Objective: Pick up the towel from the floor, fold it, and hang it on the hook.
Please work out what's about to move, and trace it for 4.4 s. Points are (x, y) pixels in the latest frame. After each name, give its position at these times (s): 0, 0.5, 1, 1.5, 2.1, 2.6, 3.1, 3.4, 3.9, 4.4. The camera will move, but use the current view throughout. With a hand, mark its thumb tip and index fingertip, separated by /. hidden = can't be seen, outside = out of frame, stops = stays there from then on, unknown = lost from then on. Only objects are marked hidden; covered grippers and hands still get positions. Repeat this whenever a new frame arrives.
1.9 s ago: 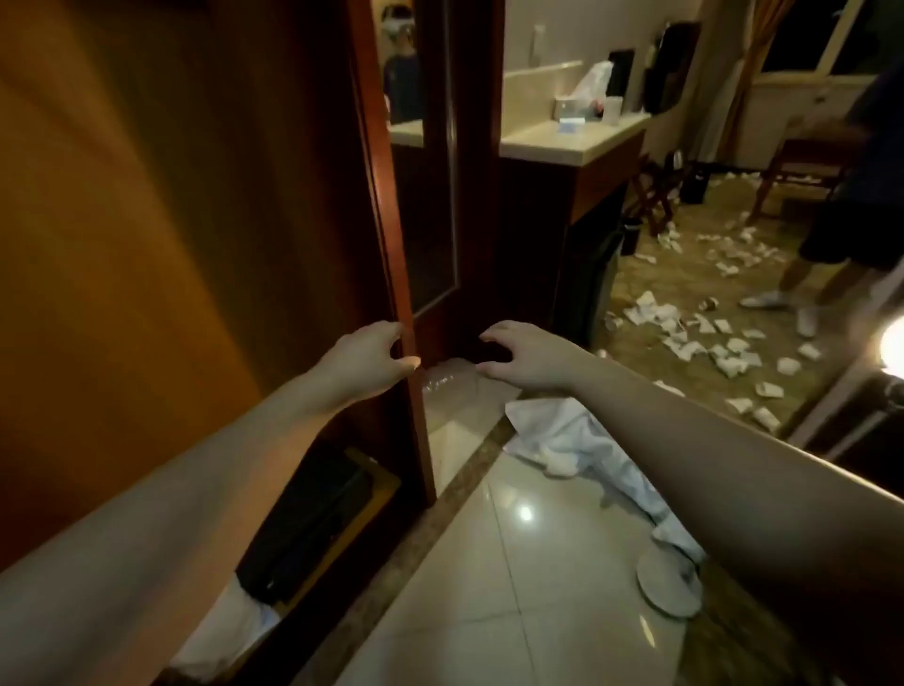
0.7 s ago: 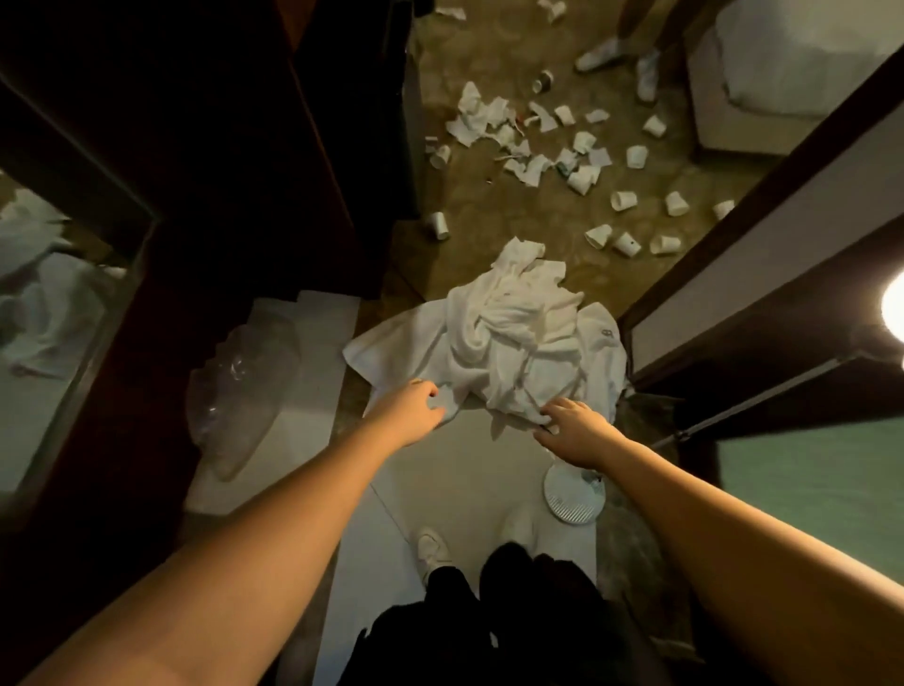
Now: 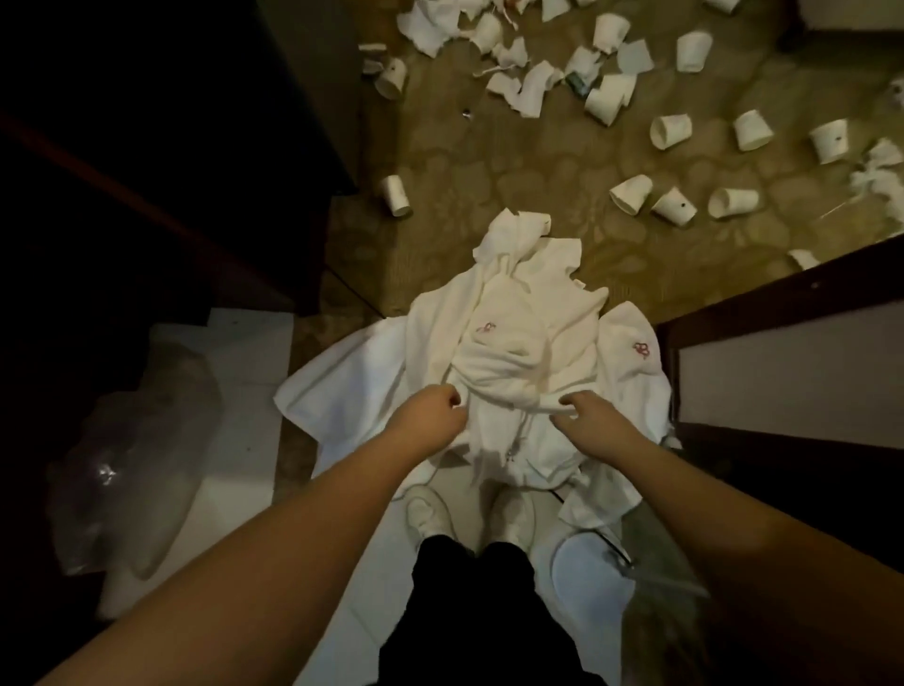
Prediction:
white hand towel with red flower: (503, 344) (505, 335) (516, 356) (496, 336) (427, 350) hidden hidden hidden hidden hidden
left hand: (463, 408)/(458, 412) (495, 332)/(487, 345) (498, 349)/(487, 371) (468, 329)/(466, 315) (370, 366)/(348, 319) unknown
right hand: (550, 414)/(562, 400) (519, 330)/(544, 329) (501, 404)/(504, 374) (530, 314)/(562, 306) (402, 208)/(408, 187) unknown

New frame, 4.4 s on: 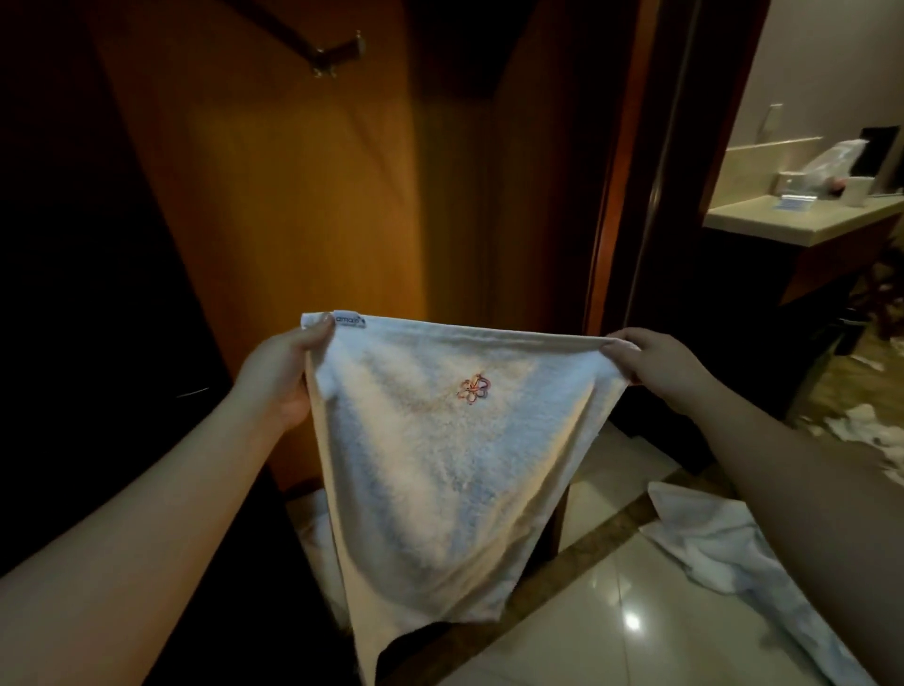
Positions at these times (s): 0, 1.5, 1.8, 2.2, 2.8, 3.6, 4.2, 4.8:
white hand towel with red flower: (441, 460) (479, 523) (477, 480) (488, 442) (472, 444) (495, 453) (457, 452) (501, 441)
left hand: (338, 322)/(357, 327) (440, 356)/(452, 329) (439, 335)/(464, 320) (442, 380)/(432, 361) (408, 318)/(393, 324) (402, 309)/(379, 318) (365, 264)/(351, 271) (360, 307)/(373, 321)
right hand: (605, 339)/(597, 342) (459, 352)/(439, 344) (484, 325)/(460, 322) (502, 292)/(483, 305) (548, 302)/(539, 300) (534, 270)/(527, 283) (538, 268)/(520, 272) (545, 269)/(527, 272)

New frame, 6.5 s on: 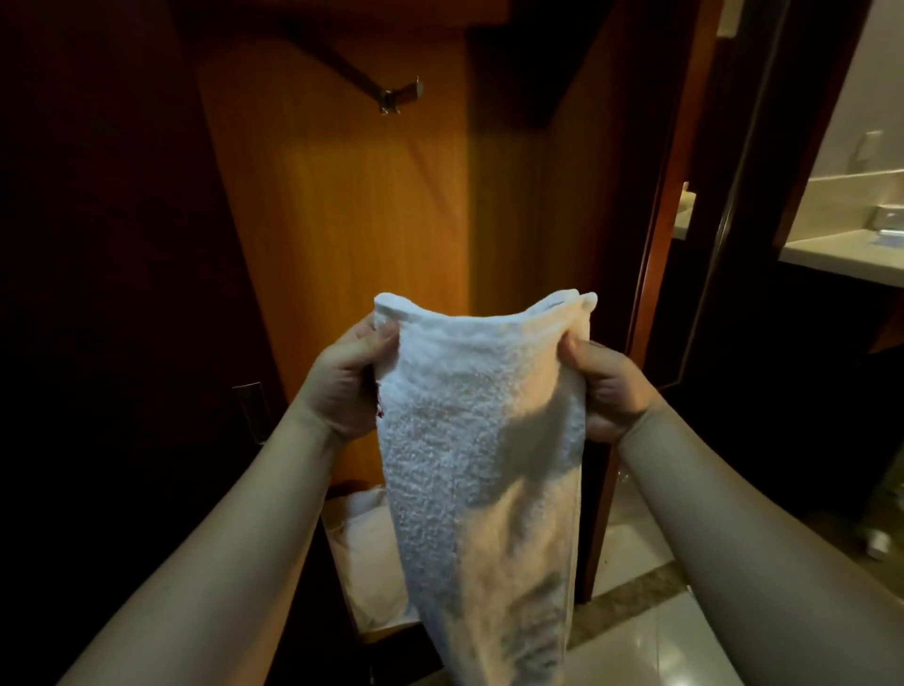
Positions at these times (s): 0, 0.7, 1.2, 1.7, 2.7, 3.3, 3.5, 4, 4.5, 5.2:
white hand towel with red flower: (483, 474) (459, 471) (470, 454) (474, 455) (473, 448) (467, 451) (460, 446) (455, 421) (463, 424) (471, 446)
right hand: (577, 350)/(521, 344) (470, 346)/(434, 343) (464, 305)/(448, 300) (498, 293)/(493, 303) (555, 371)/(477, 411) (471, 455)/(486, 426) (474, 444)/(485, 448) (493, 409)/(498, 415) (507, 406)/(497, 426) (497, 505)/(473, 494)

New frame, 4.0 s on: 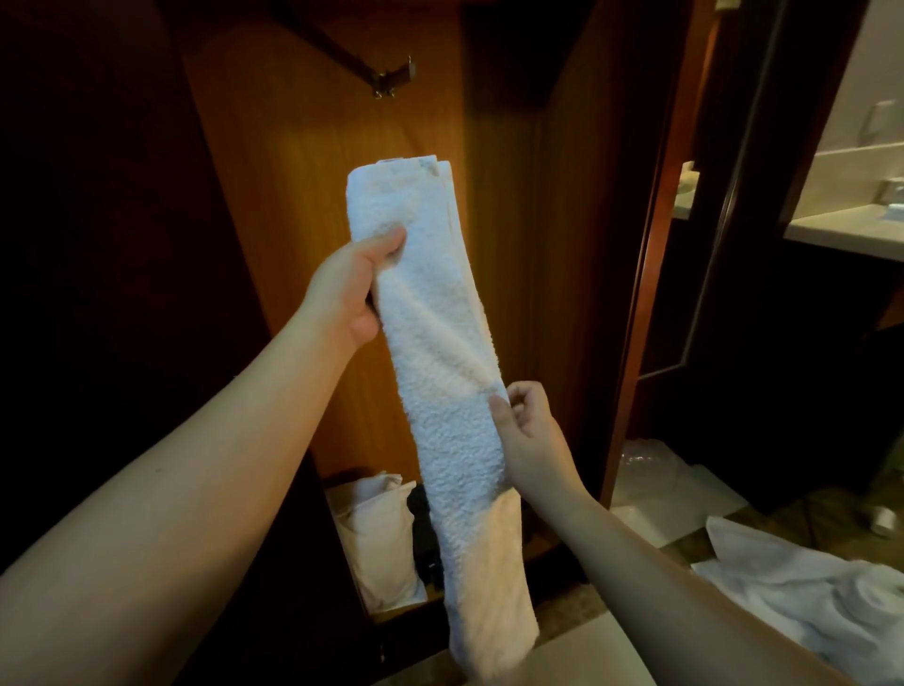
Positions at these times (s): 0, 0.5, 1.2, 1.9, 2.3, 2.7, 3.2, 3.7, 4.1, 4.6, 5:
white hand towel with red flower: (452, 403) (459, 405) (469, 428) (502, 499) (506, 393) (489, 349) (488, 355) (522, 340) (526, 350) (487, 359) (476, 373)
left hand: (409, 235)/(409, 239) (407, 223)/(408, 225) (408, 248)/(398, 255) (417, 324)/(445, 360) (471, 391)/(464, 374) (482, 396)/(479, 380) (522, 414)/(489, 389) (391, 410)/(396, 404) (356, 404)/(357, 400) (317, 401)/(327, 374) (293, 414)/(305, 416)
right hand: (489, 391)/(495, 397) (503, 387)/(493, 407) (494, 484)/(472, 475) (505, 400)/(467, 414) (522, 332)/(499, 339) (506, 292)/(481, 324) (490, 279)/(476, 312) (590, 271)/(583, 286) (618, 280)/(612, 291) (621, 294)/(600, 296) (620, 311)/(582, 306)

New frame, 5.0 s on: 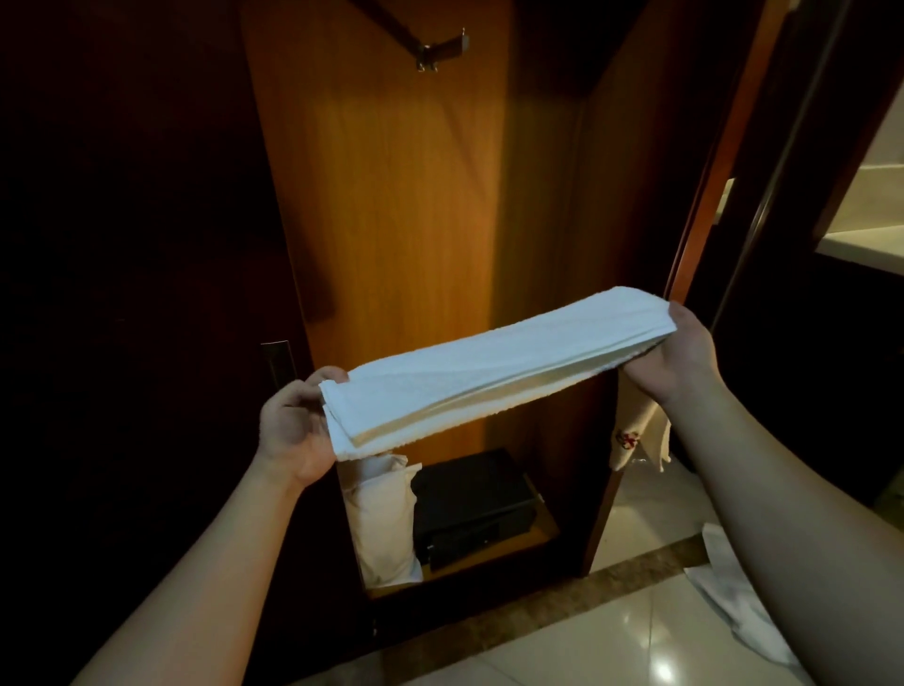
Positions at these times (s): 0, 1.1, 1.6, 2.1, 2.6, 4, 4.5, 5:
white hand towel with red flower: (516, 361) (568, 240) (615, 193) (521, 146) (467, 10) (436, 48) (440, 82) (443, 119)
left hand: (330, 386)/(342, 389) (558, 322)/(583, 321) (542, 196)/(551, 219) (460, 147)/(464, 160) outside/(424, 23) (388, 56)/(407, 76) unknown
right hand: (666, 311)/(625, 302) (570, 172)/(547, 204) (604, 153)/(581, 197) (579, 144)/(571, 164) outside/(514, 27) (487, 54)/(458, 81) unknown

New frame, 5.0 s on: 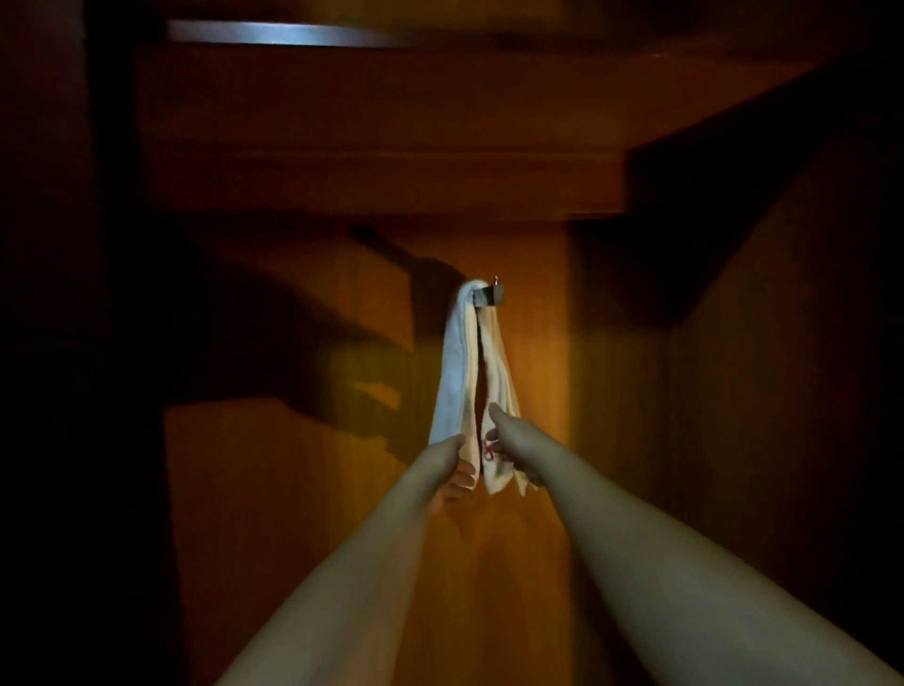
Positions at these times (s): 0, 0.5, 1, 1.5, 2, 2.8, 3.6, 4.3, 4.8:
white hand towel with red flower: (473, 382) (451, 411) (451, 411) hidden hidden hidden hidden hidden hidden
left hand: (460, 443)/(471, 474) outside outside unknown
right hand: (491, 403)/(488, 436) outside outside unknown

